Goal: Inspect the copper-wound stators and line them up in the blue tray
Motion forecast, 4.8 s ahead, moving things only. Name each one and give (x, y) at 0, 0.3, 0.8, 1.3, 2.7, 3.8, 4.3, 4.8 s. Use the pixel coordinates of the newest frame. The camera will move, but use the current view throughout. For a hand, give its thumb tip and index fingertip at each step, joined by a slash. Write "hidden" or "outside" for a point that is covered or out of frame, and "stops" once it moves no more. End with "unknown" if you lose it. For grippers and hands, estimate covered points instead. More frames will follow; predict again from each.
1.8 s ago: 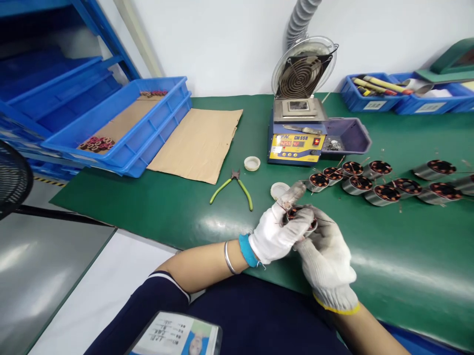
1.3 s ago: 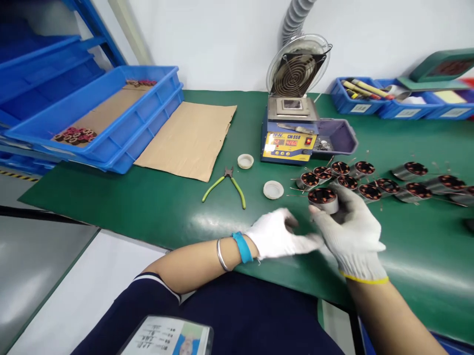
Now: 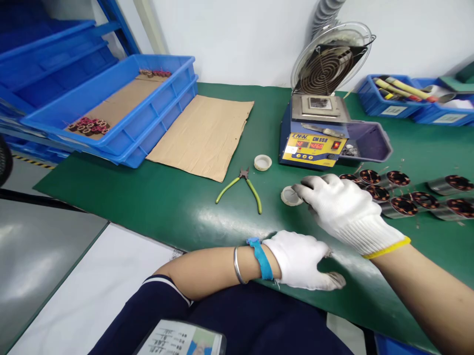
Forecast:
copper-wound steel stator: hidden (342, 145) (341, 76) (339, 77) (445, 82) outside outside outside
left hand: (358, 290)/(324, 263) (359, 294)/(329, 261) (353, 286)/(322, 252) (351, 283)/(319, 253) (337, 273)/(315, 249) (315, 249)/(296, 228) (321, 248)/(303, 227) (324, 247)/(309, 227)

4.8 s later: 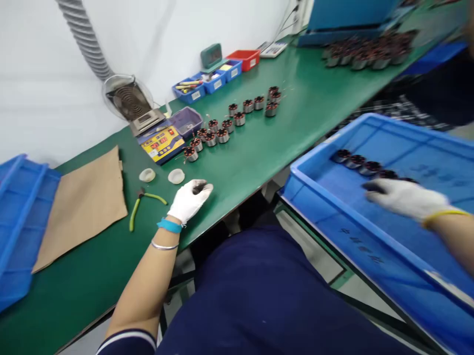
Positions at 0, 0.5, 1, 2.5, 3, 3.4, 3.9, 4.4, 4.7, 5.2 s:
copper-wound steel stator: (191, 154) (191, 154) (191, 154) (209, 182) (200, 184) (213, 196) (211, 194) (210, 198) (220, 190) (218, 184)
left hand: (213, 185)/(208, 183) (213, 183)/(207, 183) (211, 179)/(208, 181) (185, 169)/(201, 177) (174, 173)/(186, 174) (192, 175)/(208, 180) (184, 169)/(196, 190) (179, 169)/(188, 187) (205, 171)/(214, 180) (205, 170)/(214, 177)

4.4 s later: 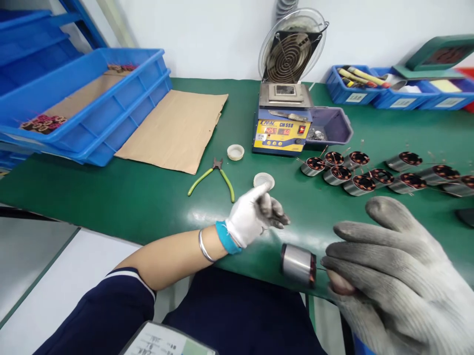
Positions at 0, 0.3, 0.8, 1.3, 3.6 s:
copper-wound steel stator: (298, 265) (305, 254) (305, 240) (290, 226) (300, 251)
left hand: (279, 183)/(275, 216) (319, 227)/(319, 247) (332, 237)/(321, 242) (294, 218)/(292, 209) unknown
right hand: (333, 270)/(319, 271) (328, 260)/(319, 259) (330, 237)/(327, 240) (318, 222)/(323, 201) (320, 228)/(322, 238)

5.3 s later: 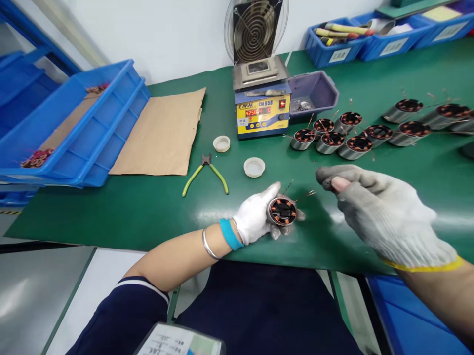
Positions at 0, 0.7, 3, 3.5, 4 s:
copper-wound steel stator: (281, 211) (298, 237) (310, 200) (330, 208) (305, 165)
left hand: (278, 184)/(294, 208) (306, 215)/(306, 236) (297, 195)/(298, 191) (298, 199)/(282, 180) (326, 239)/(312, 226)
right hand: (324, 180)/(318, 185) (312, 214)/(316, 221) (326, 197)/(304, 182) (335, 197)/(315, 189) (299, 166)/(299, 156)

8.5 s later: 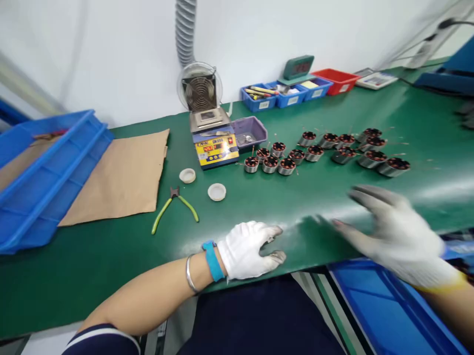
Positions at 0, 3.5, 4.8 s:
copper-wound steel stator: (252, 165) (245, 212) (261, 241)
left hand: (284, 255)/(280, 233) (243, 201)/(237, 201) (236, 193)/(238, 215)
right hand: (314, 209)/(322, 186) (271, 207)/(270, 197) (253, 237)/(252, 235)

